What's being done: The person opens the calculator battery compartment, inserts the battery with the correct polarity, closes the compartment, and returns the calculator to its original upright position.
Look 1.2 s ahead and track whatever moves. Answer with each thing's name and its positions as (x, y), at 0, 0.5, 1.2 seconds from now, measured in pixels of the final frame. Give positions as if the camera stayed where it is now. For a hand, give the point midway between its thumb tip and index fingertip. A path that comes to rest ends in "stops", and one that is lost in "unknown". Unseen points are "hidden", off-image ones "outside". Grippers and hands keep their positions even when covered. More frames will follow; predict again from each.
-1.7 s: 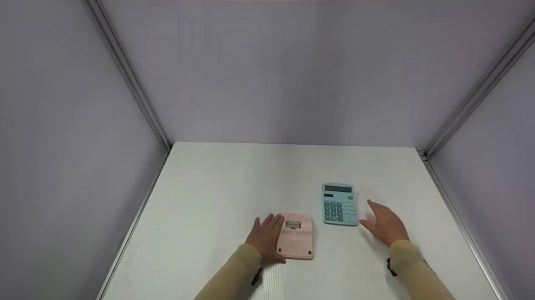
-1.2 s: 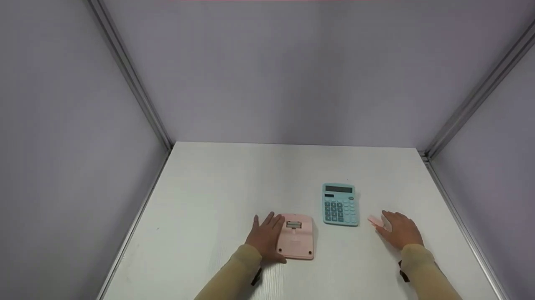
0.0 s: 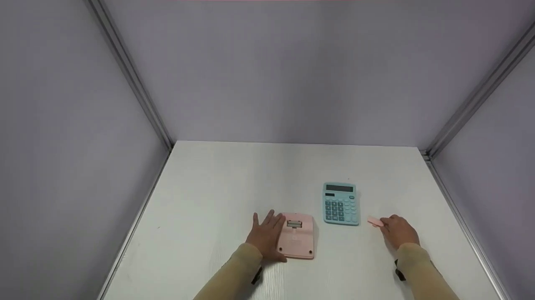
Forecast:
pink battery cover: (375, 221) (377, 218) (351, 207)
right hand: (380, 225) (381, 220) (355, 210)

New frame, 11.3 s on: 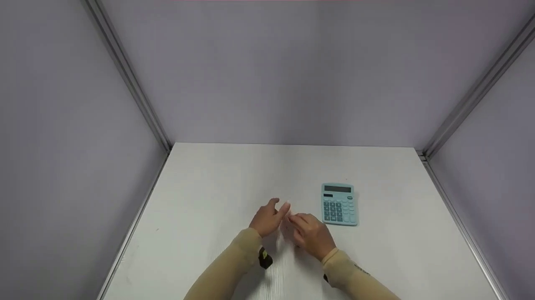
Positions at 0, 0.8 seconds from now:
right hand: (290, 223) (280, 229)

